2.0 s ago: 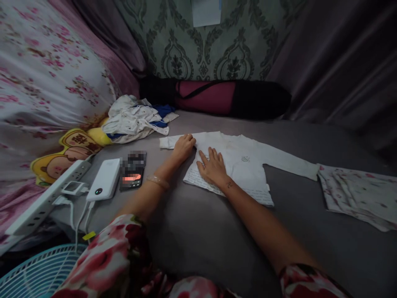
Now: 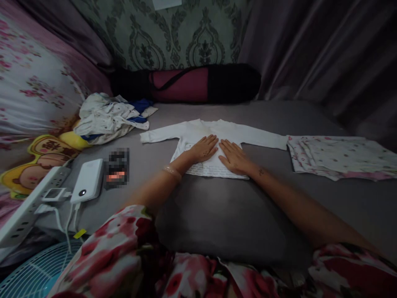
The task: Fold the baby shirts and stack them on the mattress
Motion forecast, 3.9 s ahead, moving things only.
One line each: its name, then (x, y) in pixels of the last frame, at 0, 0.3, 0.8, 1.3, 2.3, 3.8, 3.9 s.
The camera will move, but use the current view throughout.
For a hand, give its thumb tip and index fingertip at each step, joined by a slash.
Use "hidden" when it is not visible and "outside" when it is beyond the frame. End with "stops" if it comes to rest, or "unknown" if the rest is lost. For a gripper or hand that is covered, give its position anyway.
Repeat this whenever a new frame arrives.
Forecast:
left hand: (217, 149)/(218, 140) (218, 150)/(219, 141) (209, 180)/(210, 171) (208, 162)/(202, 167) (215, 164)/(211, 151) (229, 129)/(235, 129) (232, 130)/(234, 127)
right hand: (220, 157)/(219, 144) (224, 178)/(217, 164) (227, 182)/(221, 179) (222, 163)/(222, 166) (218, 160)/(216, 148) (283, 136)/(282, 137) (281, 132)/(281, 133)

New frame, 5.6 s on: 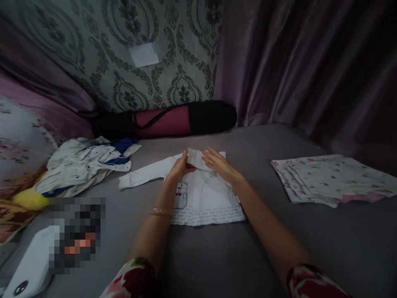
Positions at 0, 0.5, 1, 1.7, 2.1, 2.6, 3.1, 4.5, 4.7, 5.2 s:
white long-sleeved baby shirt: (203, 187) (204, 187) (204, 187) (201, 186) (195, 186) (197, 184) (198, 185) (192, 187) (193, 187) (195, 187)
left hand: (188, 149)/(194, 156) (191, 161)/(186, 161) (185, 164)/(184, 154) (183, 166)/(186, 162) (149, 162)/(149, 163) (128, 177)/(123, 174) (129, 178)/(128, 175) (178, 143)/(178, 144) (165, 146)/(170, 147) (172, 173)/(177, 160)
right hand: (210, 151)/(207, 145) (226, 152)/(225, 148) (212, 163)/(218, 155) (203, 162)/(211, 153) (192, 164)/(198, 155) (181, 167)/(185, 158) (170, 165)/(173, 157) (199, 153)/(192, 158) (207, 148)/(198, 154) (204, 159)/(202, 159)

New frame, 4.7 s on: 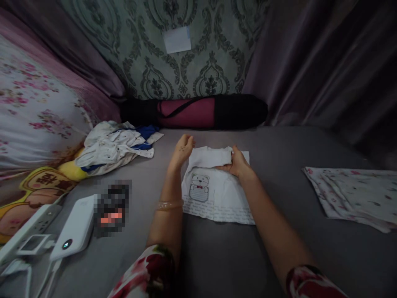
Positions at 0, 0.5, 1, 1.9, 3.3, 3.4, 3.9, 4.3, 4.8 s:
left hand: (192, 138)/(195, 139) (193, 166)/(198, 153) (192, 165)/(196, 154) (214, 155)/(207, 149) (207, 158)/(200, 150) (207, 158)/(201, 150) (217, 167)/(217, 156) (210, 168)/(204, 155) (183, 195)/(178, 189)
right hand: (233, 145)/(221, 150) (228, 156)/(226, 156) (237, 157)/(236, 155) (219, 157)/(220, 150) (219, 164)/(216, 155) (219, 164)/(214, 156) (223, 169)/(219, 158) (233, 171)/(229, 158) (260, 202)/(260, 200)

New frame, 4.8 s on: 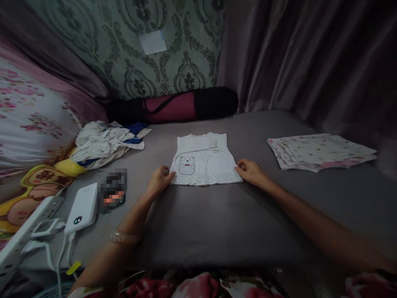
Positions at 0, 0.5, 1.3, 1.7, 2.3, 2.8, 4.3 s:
white long-sleeved baby shirt: (204, 159) (203, 158) (201, 146) stops
left hand: (174, 172)/(169, 170) (176, 176)/(176, 175) (173, 149)/(175, 150) (178, 138)/(179, 140) (183, 137)/(182, 136) (199, 148)/(198, 141) (172, 152)/(170, 155)
right hand: (235, 168)/(236, 167) (234, 182)/(231, 174) (231, 145)/(229, 144) (226, 136)/(227, 137) (222, 132)/(222, 131) (202, 144)/(198, 138) (232, 147)/(235, 151)

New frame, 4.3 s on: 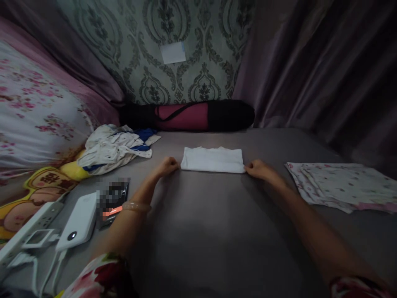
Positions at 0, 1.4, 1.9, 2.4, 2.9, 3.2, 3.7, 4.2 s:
white long-sleeved baby shirt: (213, 160) (212, 159) (212, 159) (212, 159) (212, 159) (212, 159) (214, 159) (221, 148)
left hand: (180, 165)/(177, 168) (198, 153)/(193, 147) (196, 154)/(189, 148) (209, 157)/(207, 151) (200, 153)/(196, 148) (197, 155)/(192, 150) (194, 152)/(196, 149) (191, 138)/(194, 135)
right hand: (245, 166)/(247, 171) (221, 154)/(223, 148) (226, 153)/(229, 148) (211, 158)/(209, 152) (219, 155)/(219, 148) (224, 156)/(226, 150) (231, 153)/(230, 150) (242, 144)/(239, 142)

